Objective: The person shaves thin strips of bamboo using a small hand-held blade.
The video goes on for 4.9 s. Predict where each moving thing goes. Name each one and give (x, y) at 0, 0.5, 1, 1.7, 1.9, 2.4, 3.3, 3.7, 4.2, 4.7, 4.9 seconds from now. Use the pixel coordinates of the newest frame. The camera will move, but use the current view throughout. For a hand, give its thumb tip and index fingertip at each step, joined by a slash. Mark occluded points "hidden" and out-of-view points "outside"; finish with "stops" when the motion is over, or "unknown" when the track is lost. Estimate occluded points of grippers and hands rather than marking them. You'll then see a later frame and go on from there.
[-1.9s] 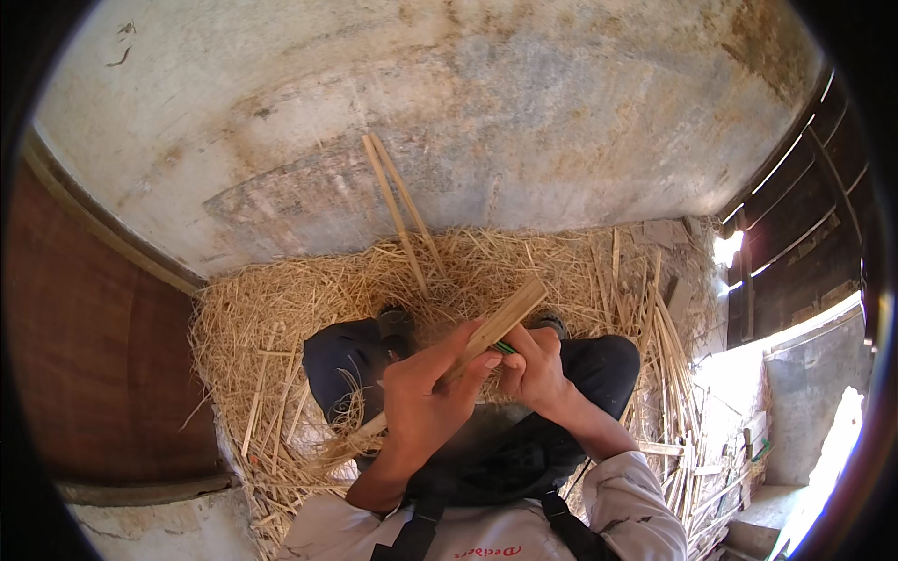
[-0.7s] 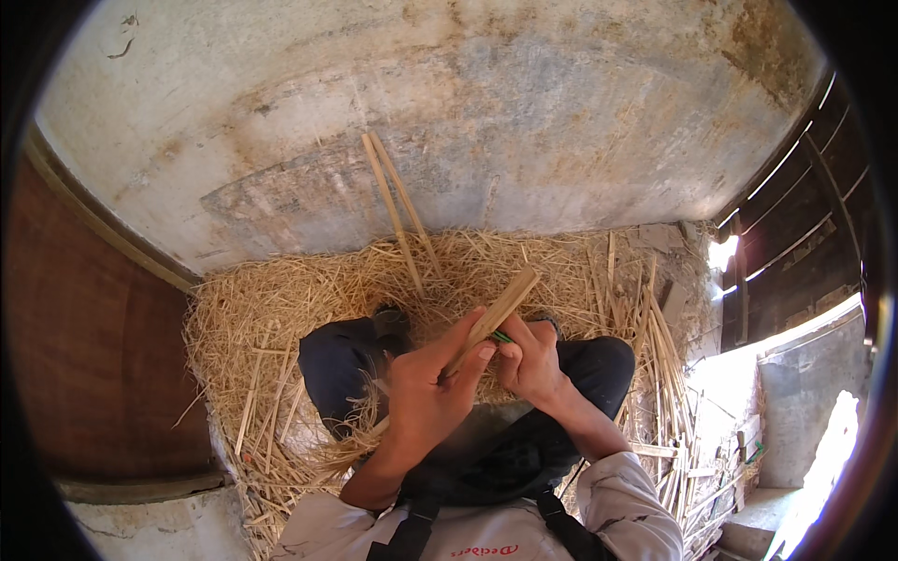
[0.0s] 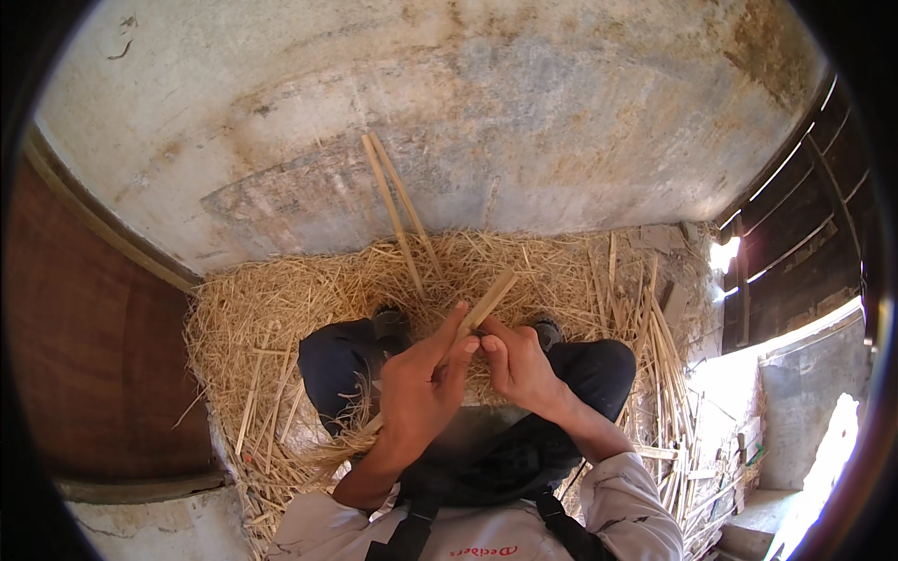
flat bamboo strip: (460, 337) (462, 347) (460, 358) (456, 353) (452, 354) (461, 356) (456, 349) (461, 338) (449, 361) (459, 364) (461, 367)
green utility knife: (496, 346) (492, 350) (499, 356) (493, 349) (494, 352) (496, 358) (492, 340) (518, 325) (538, 308) (543, 317) (555, 329)
left hand: (468, 339)/(460, 301) (480, 354)/(467, 313) (482, 359)/(475, 321) (474, 356)/(463, 319) (470, 355)/(458, 320) (487, 367)/(467, 320) (477, 349)/(458, 314) (464, 340)/(480, 345) (454, 325)/(449, 378) (469, 333)/(459, 383) (468, 343)/(459, 389)
right hand: (479, 337)/(470, 322) (479, 352)/(475, 327) (485, 362)/(477, 329) (480, 351)/(466, 333) (482, 350)/(463, 343) (485, 367)/(475, 332) (467, 343)/(482, 327) (536, 326)/(496, 328) (541, 317)/(505, 302) (497, 330)/(493, 302) (503, 339)/(506, 318)

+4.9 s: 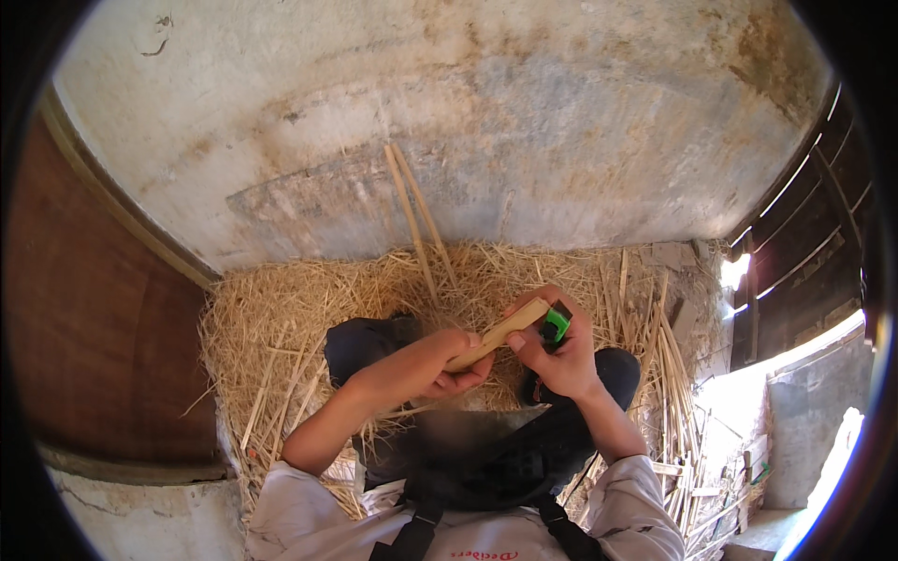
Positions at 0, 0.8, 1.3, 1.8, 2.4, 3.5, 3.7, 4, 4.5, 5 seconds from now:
flat bamboo strip: (467, 358) (473, 283) (461, 270) (439, 274) stops
green utility knife: (556, 325) (575, 280) (571, 288) (553, 282) (551, 283) (511, 295) stops
left hand: (475, 335)/(464, 380) (509, 285)/(502, 270) (495, 281)/(502, 259) (485, 284)/(486, 258) (486, 292)/(489, 263) (479, 288)/(480, 248) (478, 289)/(480, 249) (478, 293)/(483, 251) (480, 292)/(482, 259) (479, 286)/(484, 247)
right hand: (507, 333)/(510, 314) (546, 276)/(542, 267) (540, 286)/(538, 273) (526, 281)/(523, 267) (523, 276)/(521, 264) (493, 296)/(500, 283) (492, 295)/(500, 283) (493, 298)/(503, 281) (495, 297)/(504, 278) (494, 291)/(502, 271)

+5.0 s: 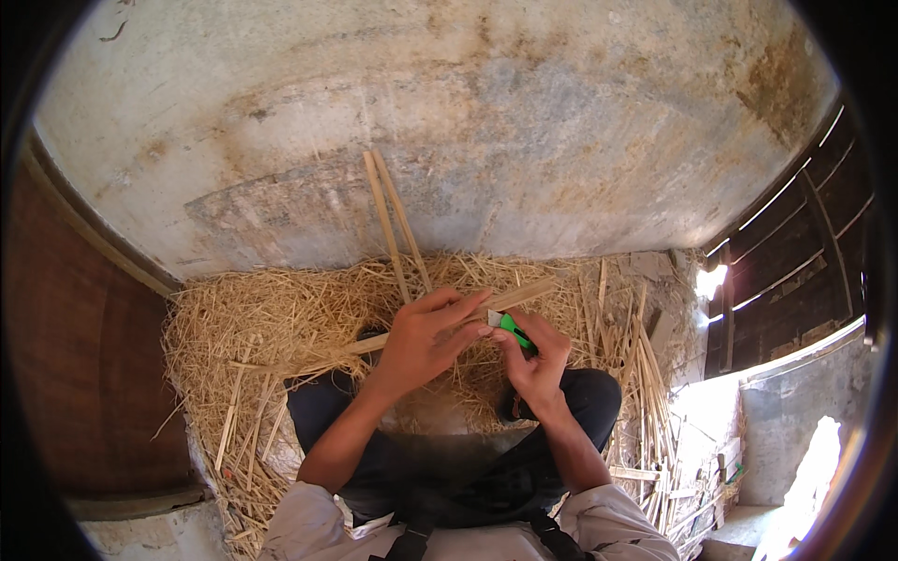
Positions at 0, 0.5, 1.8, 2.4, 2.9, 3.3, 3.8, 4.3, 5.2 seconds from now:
flat bamboo strip: (438, 324) (439, 324) (452, 327) (459, 335) (465, 335) stops
green utility knife: (516, 332) (516, 337) (523, 329) (530, 336) (539, 343) (532, 343) (533, 340) (535, 338) (551, 334)
left hand: (482, 330)/(489, 288) (484, 335)/(492, 289) (491, 327)/(493, 290) (498, 332)/(503, 292) (504, 336)/(506, 299) (503, 337)/(502, 296) (505, 340)/(504, 297) (503, 336)/(505, 303) (504, 333)/(503, 297)
right hand: (495, 332)/(505, 311) (493, 339)/(504, 314) (501, 329)/(509, 305) (506, 331)/(521, 312) (515, 333)/(533, 316) (506, 344)/(516, 319) (506, 341)/(519, 319) (511, 339)/(528, 317) (514, 335)/(519, 321)

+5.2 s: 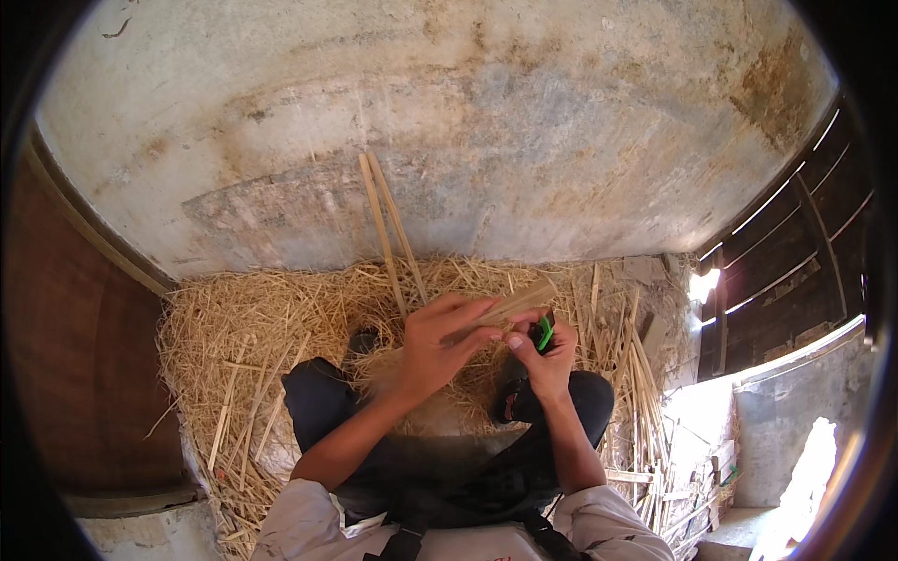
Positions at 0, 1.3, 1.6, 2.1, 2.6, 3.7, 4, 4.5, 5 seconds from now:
green utility knife: (542, 334) (525, 338) (521, 339) (518, 337) (522, 339) (518, 343) (522, 339) stops
right hand: (505, 335)/(510, 321) (518, 344)/(518, 329) (516, 345)/(516, 329) (512, 336)/(506, 322) (531, 336)/(507, 335) (520, 331)/(509, 350) (515, 344)/(510, 334) (504, 348)/(510, 332) (503, 347)/(517, 326)

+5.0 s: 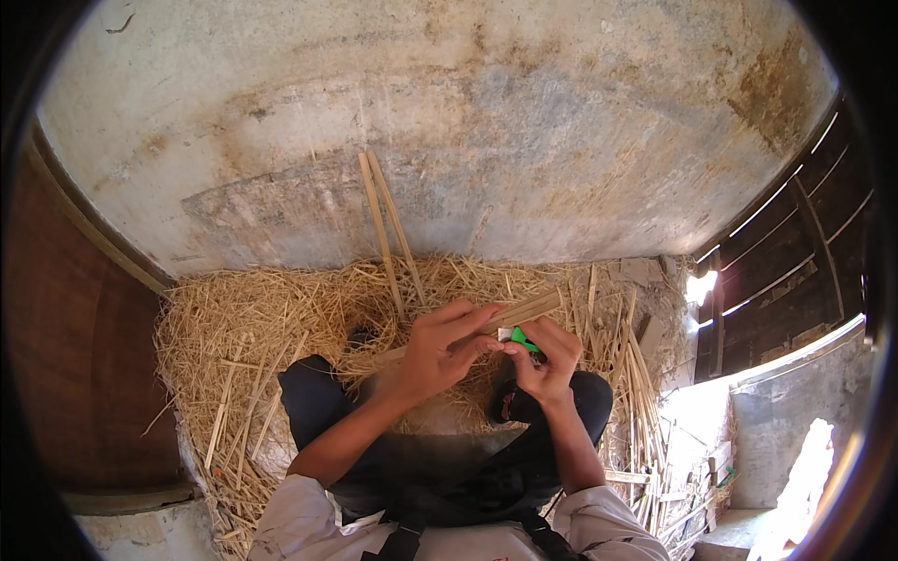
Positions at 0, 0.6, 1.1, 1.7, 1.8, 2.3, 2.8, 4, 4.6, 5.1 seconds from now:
flat bamboo strip: (466, 339) (469, 341) (474, 338) (468, 334) (473, 326) (448, 324) (446, 297) (445, 296) (420, 276) (392, 270)
green utility knife: (525, 341) (522, 348) (521, 339) (520, 326) (524, 332) (516, 326) (542, 306) (543, 290) (516, 309) (471, 335)
left hand: (491, 341)/(498, 304) (496, 354)/(502, 298) (499, 343)/(504, 291) (491, 322)/(496, 296) (483, 318)/(501, 311) (453, 299)/(460, 333) (431, 240)/(453, 280) (425, 236)/(451, 279) (371, 228)/(412, 262) (322, 217)/(361, 238)
right hand: (500, 345)/(514, 324) (497, 354)/(509, 328) (501, 339)/(509, 316) (502, 326)/(508, 306) (504, 330)/(506, 314) (507, 328)/(501, 312) (540, 282)/(517, 273) (534, 276)/(520, 259) (485, 318)/(491, 274) (455, 357)/(457, 309)

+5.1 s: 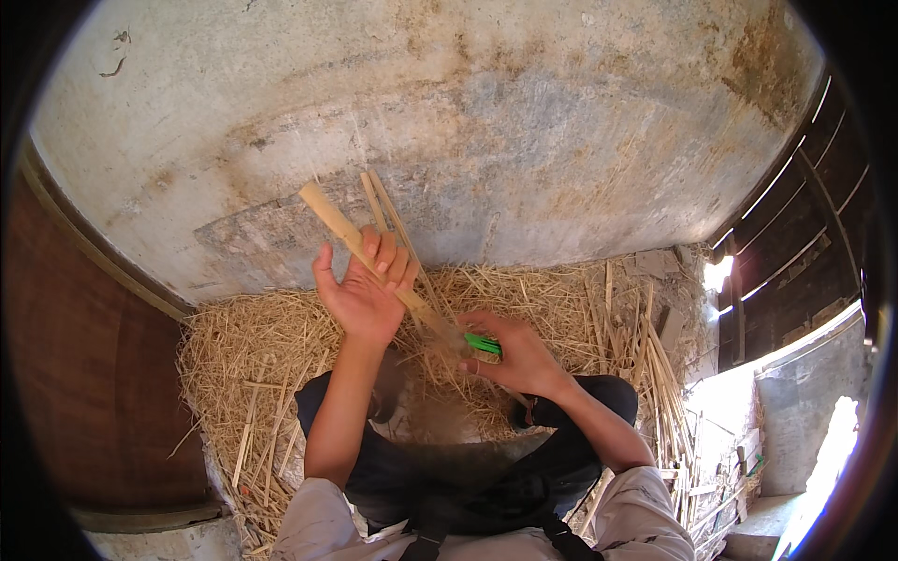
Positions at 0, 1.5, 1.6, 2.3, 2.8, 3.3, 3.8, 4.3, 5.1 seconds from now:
flat bamboo strip: (397, 286) (462, 248) (463, 251) (423, 256) (459, 267) (537, 277) (492, 295) (513, 312) (506, 333)
green utility knife: (481, 344) (540, 289) (541, 289) (539, 291) (560, 305) (507, 318) (492, 276) (496, 286) (539, 329)
left hand: (325, 240)/(363, 257) (411, 271)/(397, 248) (410, 269)/(394, 247) (416, 245)/(423, 236) (470, 277)/(480, 273) (521, 349)/(531, 295) (495, 319)/(503, 307) (510, 312)/(509, 312) (529, 342)/(543, 317)
right hand: (467, 366)/(466, 319) (537, 295)/(528, 257) (539, 295)/(531, 257) (531, 299)/(526, 273) (595, 264)/(541, 248) (523, 314)/(494, 264) (544, 278)/(547, 234) (562, 294)/(563, 269) (628, 353)/(629, 348)

